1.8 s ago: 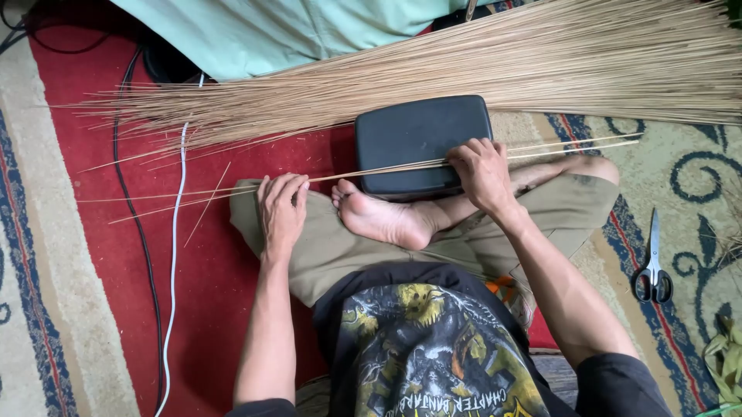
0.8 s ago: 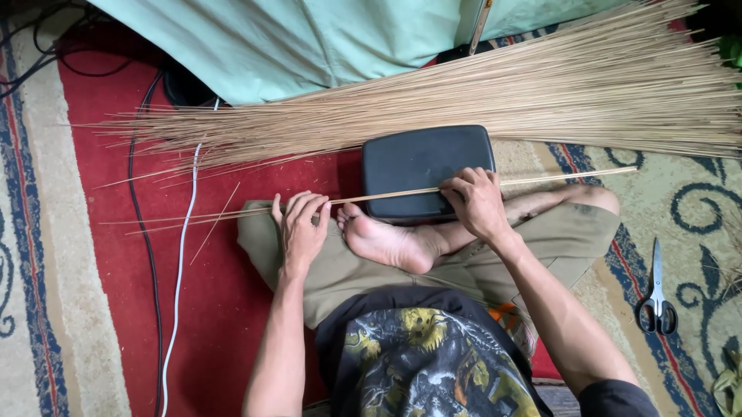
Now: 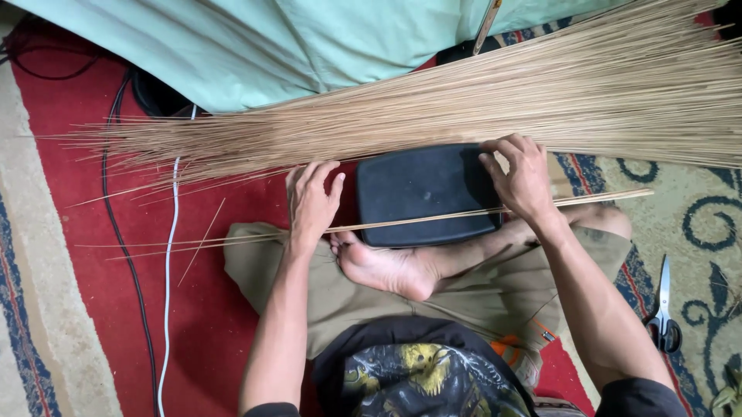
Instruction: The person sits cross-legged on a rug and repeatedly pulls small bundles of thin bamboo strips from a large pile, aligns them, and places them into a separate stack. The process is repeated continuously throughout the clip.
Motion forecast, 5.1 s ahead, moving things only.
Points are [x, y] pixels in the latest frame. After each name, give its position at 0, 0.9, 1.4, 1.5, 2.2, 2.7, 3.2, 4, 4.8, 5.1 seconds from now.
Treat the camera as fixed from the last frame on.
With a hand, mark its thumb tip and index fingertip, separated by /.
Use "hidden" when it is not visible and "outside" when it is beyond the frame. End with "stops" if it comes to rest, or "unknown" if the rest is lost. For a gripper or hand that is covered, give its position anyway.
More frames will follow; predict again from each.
small bunch of thin bamboo strips: [400, 222] [400, 222] [400, 222] [400, 222] [400, 222] [400, 222] [400, 222] [400, 222] [371, 292] [378, 281]
single thin bamboo strip: hidden hidden hidden hidden hidden hidden [423, 169] [409, 282] [385, 283] [385, 276]
left hand: [343, 175]/[340, 163] [359, 154]/[359, 144] [358, 147]/[358, 146] [359, 146]/[358, 146] [359, 155]/[357, 153] [367, 150]/[366, 149] [324, 194]/[326, 188] [286, 303]/[286, 297] [275, 301]/[268, 286] [343, 294]/[330, 270]
right hand: [482, 159]/[481, 150] [471, 146]/[471, 133] [472, 139]/[475, 132] [473, 138]/[476, 132] [481, 142]/[485, 140] [478, 139]/[481, 138] [489, 158]/[493, 155] [470, 276]/[468, 271] [459, 282]/[458, 275] [466, 277]/[470, 266]

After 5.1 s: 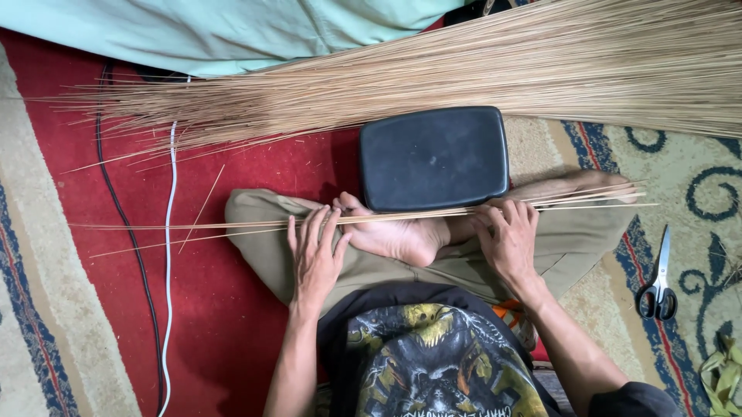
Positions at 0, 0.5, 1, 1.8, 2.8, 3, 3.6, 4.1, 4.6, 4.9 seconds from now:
thick bundle of bamboo strips: hidden hidden hidden hidden [431, 107] [432, 109] [434, 113] [433, 115] [428, 107] [429, 89]
left hand: [353, 233]/[341, 210] [342, 227]/[346, 222] [332, 188]/[327, 176] [352, 149]/[360, 91] [364, 126]/[376, 97] [368, 120]/[379, 102] [367, 123]/[371, 106] [370, 133]/[377, 107] [378, 99]/[377, 94] [378, 70]/[373, 68]
right hand: [472, 221]/[476, 209] [510, 210]/[505, 203] [532, 197]/[534, 174] [502, 133]/[495, 65] [506, 115]/[498, 81] [502, 121]/[500, 90] [504, 90]/[499, 89] [497, 112]/[492, 96] [511, 97]/[506, 93] [514, 80]/[514, 83]

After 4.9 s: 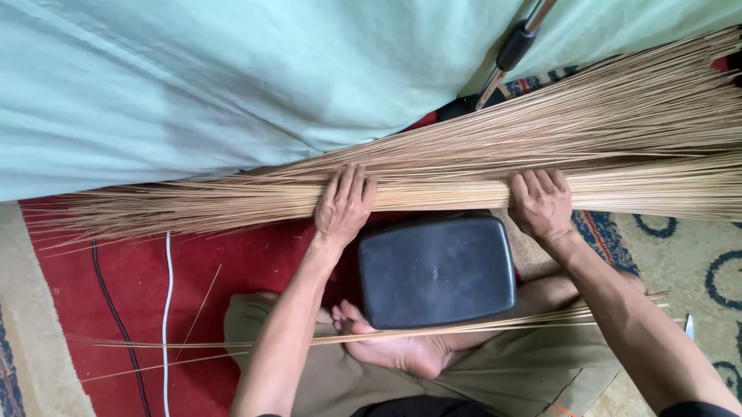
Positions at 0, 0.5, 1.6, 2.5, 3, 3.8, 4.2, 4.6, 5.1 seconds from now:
thick bundle of bamboo strips: [427, 195] [426, 209] [421, 202] [415, 214] [412, 228] [406, 232] [410, 230] stops
left hand: [371, 182]/[367, 177] [349, 203]/[361, 191] [340, 224]/[344, 198] [334, 219]/[339, 202] [338, 225]/[340, 219] [328, 235]/[336, 223] [343, 246]/[341, 221] [348, 244]/[338, 230] [321, 246]/[313, 227]
right hand: [519, 184]/[518, 184] [507, 209]/[509, 198] [504, 187]/[503, 185] [507, 201]/[504, 199] [515, 240]/[511, 210] [512, 238]/[500, 207] [519, 237]/[504, 215] [516, 239]/[498, 214] [515, 242]/[500, 207]

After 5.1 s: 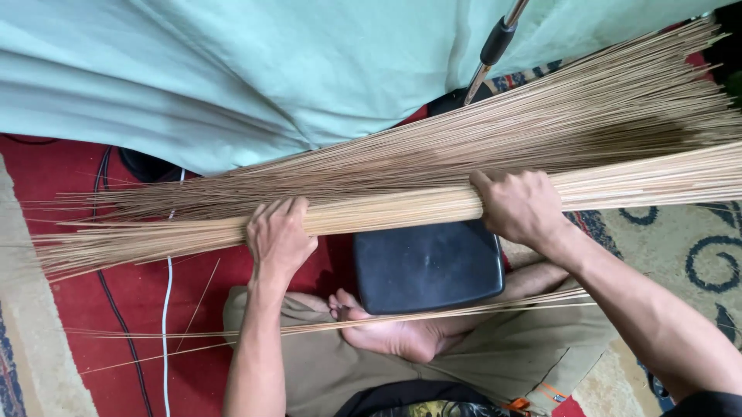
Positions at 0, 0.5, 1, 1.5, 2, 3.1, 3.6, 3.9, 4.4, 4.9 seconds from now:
thick bundle of bamboo strips: [400, 210] [392, 264] [395, 261] [412, 262] [418, 265] [451, 253] [457, 250] [464, 251] [454, 251] [460, 249]
left hand: [312, 228]/[304, 209] [293, 285]/[288, 264] [343, 283]/[339, 250] [329, 283]/[332, 250] [486, 291]/[488, 223] [462, 280]/[455, 226] [467, 281]/[471, 222] [464, 284]/[464, 221] [464, 284]/[463, 219] [465, 278]/[466, 220]
right hand: [496, 213]/[481, 181] [463, 258]/[449, 240] [440, 255]/[436, 245] [519, 271]/[512, 245] [504, 273]/[495, 241] [526, 265]/[514, 225] outside [695, 219]/[662, 191] outside/[703, 173] [713, 184]/[655, 172]

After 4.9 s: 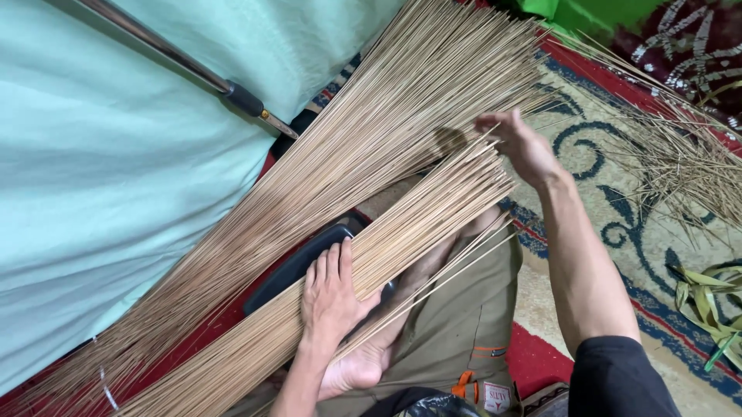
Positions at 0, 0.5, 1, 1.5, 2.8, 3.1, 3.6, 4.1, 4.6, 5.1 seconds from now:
thick bundle of bamboo strips: [351, 271] [351, 273] [351, 272] [320, 294] [309, 299] stops
left hand: [378, 289]/[346, 241] [382, 287]/[349, 239] [380, 284]/[349, 237] [387, 300]/[345, 231] [322, 326]/[292, 280] [327, 338]/[284, 279] [329, 344]/[286, 280] [325, 350]/[282, 293] [308, 359]/[274, 321] [294, 350]/[263, 323]
right hand: [516, 106]/[478, 114] [508, 97]/[468, 111] [514, 109]/[482, 121] [415, 284]/[361, 233] [415, 251]/[358, 232] [405, 252]/[353, 233] [420, 255]/[362, 238] [424, 256]/[364, 243] [422, 250]/[373, 227] [419, 245]/[371, 223]

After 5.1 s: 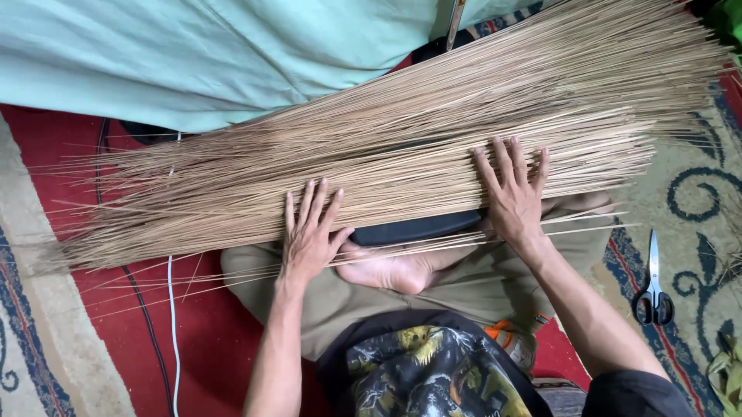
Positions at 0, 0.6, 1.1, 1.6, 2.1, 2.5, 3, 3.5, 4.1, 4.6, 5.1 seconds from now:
left hand: [356, 229]/[344, 191] [357, 231]/[341, 194] [339, 237]/[342, 187] [328, 237]/[341, 171] [329, 208]/[344, 187] [330, 202]/[334, 191] [325, 198]/[327, 190] [334, 229]/[331, 215] [339, 225]/[339, 172] [338, 231]/[347, 170] [337, 237]/[354, 168]
right hand: [504, 193]/[477, 150] [511, 203]/[482, 160] [512, 207]/[483, 159] [506, 213]/[461, 158] [497, 185]/[469, 151] [498, 189]/[476, 163] [476, 167]/[471, 159] [483, 171]/[480, 162] [497, 196]/[467, 149] [510, 205]/[473, 149] [503, 207]/[461, 154]

